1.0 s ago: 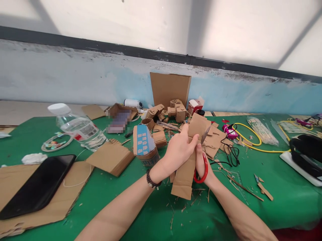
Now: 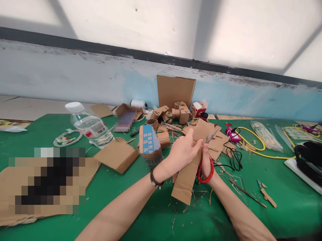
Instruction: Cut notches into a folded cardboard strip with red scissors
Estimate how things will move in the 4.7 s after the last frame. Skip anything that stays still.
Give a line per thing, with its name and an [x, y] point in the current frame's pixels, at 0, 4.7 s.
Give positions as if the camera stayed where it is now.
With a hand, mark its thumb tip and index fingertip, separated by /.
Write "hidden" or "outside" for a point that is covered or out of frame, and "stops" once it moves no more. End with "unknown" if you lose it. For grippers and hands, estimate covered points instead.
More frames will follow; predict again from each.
left hand: [200, 140]/[196, 136] [138, 114]/[133, 107]

